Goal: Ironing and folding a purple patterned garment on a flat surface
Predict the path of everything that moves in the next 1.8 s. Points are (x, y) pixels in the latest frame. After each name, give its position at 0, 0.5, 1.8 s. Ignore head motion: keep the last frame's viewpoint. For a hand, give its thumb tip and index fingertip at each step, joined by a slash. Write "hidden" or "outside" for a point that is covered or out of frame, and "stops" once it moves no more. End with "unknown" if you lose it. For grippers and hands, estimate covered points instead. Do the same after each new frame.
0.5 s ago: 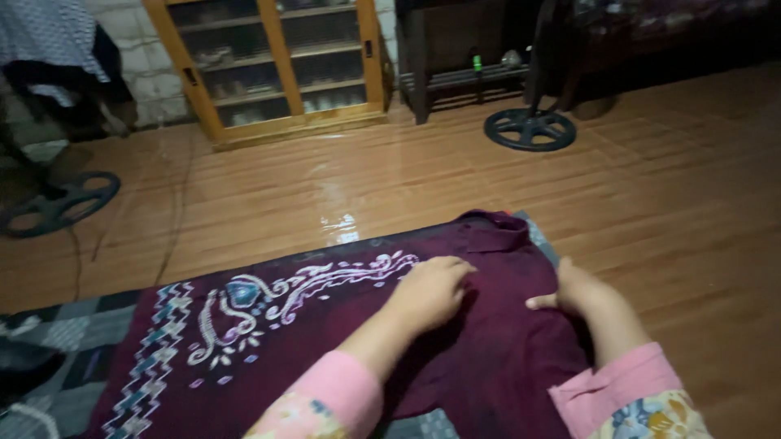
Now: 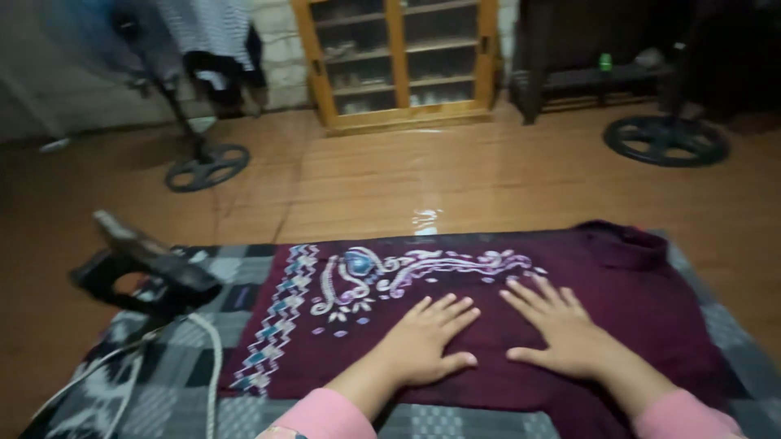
black clothes iron: (146, 273) (146, 273) (453, 293)
left hand: (474, 365)/(474, 311) (394, 369)/(393, 324) (491, 260)/(461, 257)
right hand: (509, 362)/(496, 293) (450, 351)/(442, 291) (548, 304)/(549, 275)

